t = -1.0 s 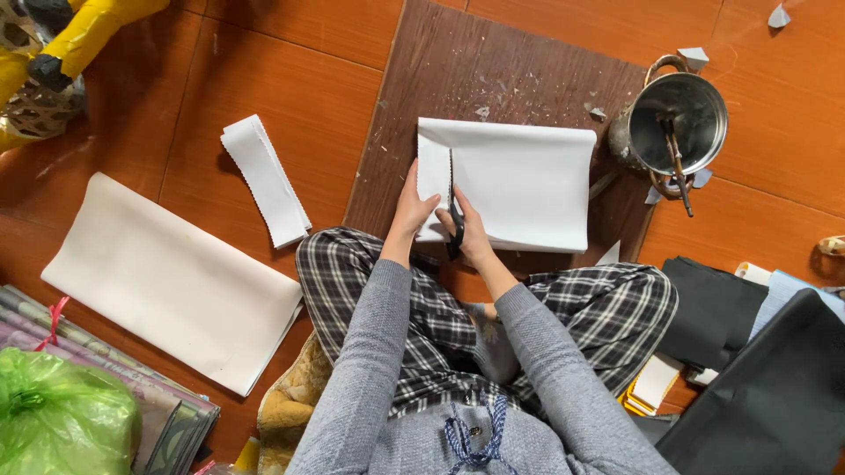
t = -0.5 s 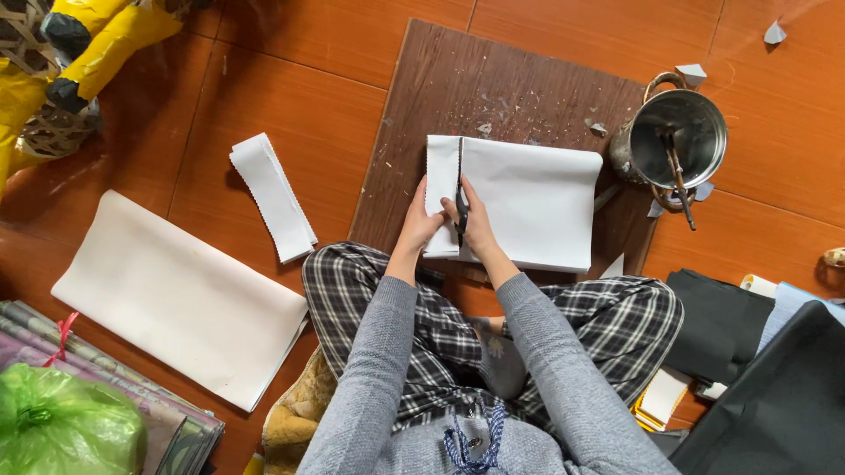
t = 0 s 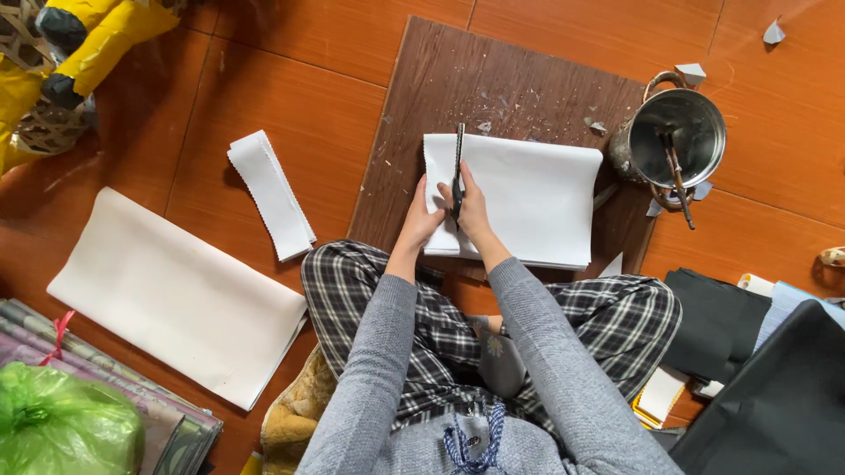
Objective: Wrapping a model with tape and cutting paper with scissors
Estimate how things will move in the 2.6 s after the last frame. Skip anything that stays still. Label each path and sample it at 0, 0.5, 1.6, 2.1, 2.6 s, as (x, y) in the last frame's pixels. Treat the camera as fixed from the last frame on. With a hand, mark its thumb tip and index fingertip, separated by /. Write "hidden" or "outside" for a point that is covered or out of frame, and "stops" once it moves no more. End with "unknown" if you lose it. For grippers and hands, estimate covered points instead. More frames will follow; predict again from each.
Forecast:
black-handled pinking shears: (458, 181) (531, 205) (522, 228) (491, 263) (472, 256)
folded white paper sheets: (523, 201) (523, 201) (510, 162) (499, 156) (501, 168)
white paper strip with zigzag edge: (440, 191) (259, 169) (260, 201) stops
left hand: (449, 213)/(428, 174) (281, 194)/(242, 168) (463, 214)/(444, 183) (461, 210)/(433, 177) (461, 217)/(438, 185)
right hand: (434, 183)/(458, 159) (506, 219)/(528, 188) (500, 254)/(527, 221) (477, 292)/(489, 247) (466, 263)/(471, 239)

